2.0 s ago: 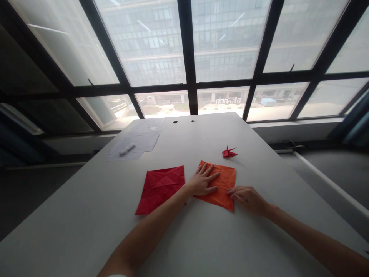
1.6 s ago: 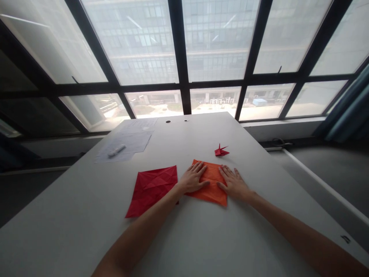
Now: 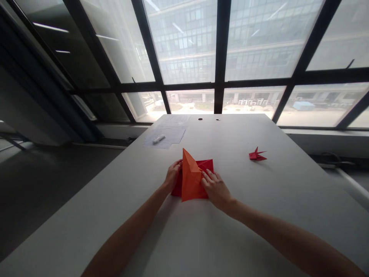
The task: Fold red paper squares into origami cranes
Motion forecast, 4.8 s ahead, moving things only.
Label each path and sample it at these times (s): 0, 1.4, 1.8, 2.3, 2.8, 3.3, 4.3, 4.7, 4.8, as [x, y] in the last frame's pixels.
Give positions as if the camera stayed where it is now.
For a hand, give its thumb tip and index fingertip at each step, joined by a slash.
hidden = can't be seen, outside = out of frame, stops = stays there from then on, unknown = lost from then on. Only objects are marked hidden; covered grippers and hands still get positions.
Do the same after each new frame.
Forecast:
orange paper square: [191, 177] [202, 187] [204, 188] [206, 187] [194, 184] [193, 178] stops
creased red paper square: [195, 178] [201, 186] [204, 185] [206, 183] [194, 181] [194, 178] stops
red origami crane paper: [256, 155] [256, 155] [256, 155] [256, 155] [256, 155] [256, 155] [237, 158] stops
left hand: [183, 161]/[188, 159] [202, 164]/[202, 164] [209, 177]/[216, 170] [210, 180]/[211, 168] [193, 173]/[190, 163] [222, 149]/[225, 150] [229, 153]/[229, 152] [234, 158]/[234, 161] [233, 157]/[231, 160]
right hand: [206, 184]/[201, 180] [219, 173]/[218, 172] [222, 179]/[221, 174] [208, 185]/[213, 171] [199, 189]/[205, 169] [250, 157]/[253, 153] [246, 154]/[245, 154] [244, 157]/[243, 157] [245, 157]/[246, 155]

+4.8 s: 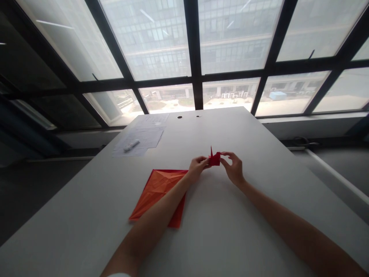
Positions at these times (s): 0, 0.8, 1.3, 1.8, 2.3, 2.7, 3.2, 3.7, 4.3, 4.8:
red origami crane paper: [214, 159] [216, 159] [216, 157] [215, 158] [220, 156] [218, 158] [218, 162] [226, 157] [215, 161] [215, 162]
left hand: [210, 159]/[210, 161] [212, 160]/[210, 160] [214, 160]/[214, 158] [215, 162]/[214, 159] [216, 164]/[214, 157] [213, 160]/[212, 155] [210, 158]/[210, 157] [222, 171]/[223, 170] [215, 162]/[211, 159] [215, 163]/[212, 159]
right hand: [222, 157]/[224, 155] [221, 159]/[217, 162] [219, 159]/[216, 161] [218, 160]/[216, 163] [225, 155]/[223, 157] [219, 158]/[217, 159] [218, 160]/[216, 162] [227, 154]/[226, 159] [216, 161]/[215, 159] [218, 160]/[216, 159]

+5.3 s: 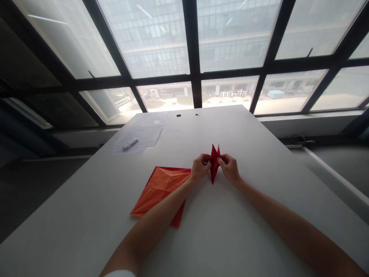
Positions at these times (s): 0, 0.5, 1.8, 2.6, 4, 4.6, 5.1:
left hand: [212, 162]/[212, 158] [209, 157]/[209, 159] [209, 159]/[208, 160] [207, 155]/[206, 157] [212, 159]/[204, 145] [212, 158]/[212, 156] [210, 156]/[213, 154]

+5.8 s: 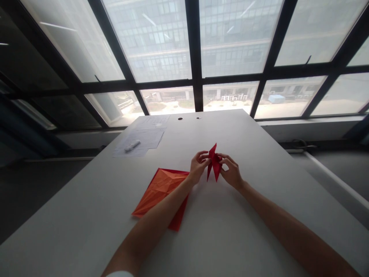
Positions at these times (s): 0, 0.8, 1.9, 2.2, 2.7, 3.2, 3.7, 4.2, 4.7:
left hand: [211, 159]/[209, 153] [215, 163]/[213, 160] [212, 160]/[211, 158] [212, 160]/[210, 156] [212, 158]/[210, 160] [211, 158]/[208, 160] [212, 158]/[209, 160] [216, 161]/[213, 163] [212, 158]/[208, 160]
right hand: [218, 165]/[218, 166] [217, 161]/[216, 161] [221, 158]/[219, 161] [220, 159]/[219, 162] [221, 158]/[219, 161] [219, 159]/[219, 162] [221, 158]/[221, 159] [221, 159]/[220, 159] [229, 154]/[228, 155]

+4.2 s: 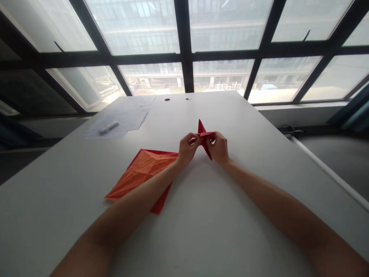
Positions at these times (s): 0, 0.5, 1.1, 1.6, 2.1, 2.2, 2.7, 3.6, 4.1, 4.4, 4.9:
red origami crane paper: [205, 138] [206, 138] [207, 139] [200, 133] [207, 129] [204, 131] [202, 131] [202, 132] [205, 137] [208, 136] [208, 138]
left hand: [203, 138]/[199, 141] [198, 135]/[195, 139] [198, 138]/[194, 141] [194, 134]/[191, 139] [199, 134]/[195, 139] [199, 134]/[195, 139] [195, 133]/[193, 137] [202, 139]/[199, 135] [201, 137]/[197, 133] [205, 140]/[203, 138] [202, 137]/[198, 134]
right hand: [209, 137]/[208, 138] [218, 131]/[217, 132] [220, 130]/[219, 132] [208, 139]/[208, 137] [218, 131]/[218, 131] [213, 135]/[215, 132] [210, 138]/[210, 135] [206, 140]/[208, 142] [210, 138]/[210, 136] [210, 136]/[210, 133] [218, 132]/[215, 132]

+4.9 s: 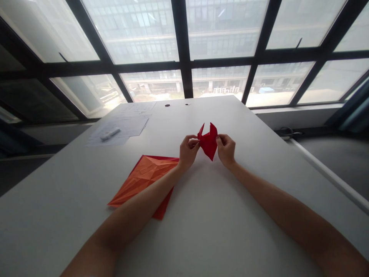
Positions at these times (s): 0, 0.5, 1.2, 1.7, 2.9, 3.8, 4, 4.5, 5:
red origami crane paper: [208, 142] [207, 144] [214, 143] [219, 141] [210, 144] [208, 147] [207, 144] [204, 140] [207, 135]
left hand: [203, 142]/[198, 139] [201, 142]/[201, 144] [204, 147]/[206, 149] [203, 143]/[202, 143] [199, 142]/[197, 139] [201, 147]/[189, 129] [200, 146]/[189, 129] [197, 142]/[181, 129] [201, 140]/[186, 130]
right hand: [218, 137]/[215, 137] [214, 138]/[211, 138] [219, 137]/[220, 139] [225, 134]/[224, 135] [218, 137]/[220, 143] [220, 136]/[220, 142] [220, 136]/[221, 141] [218, 138]/[218, 139] [221, 135]/[224, 133]

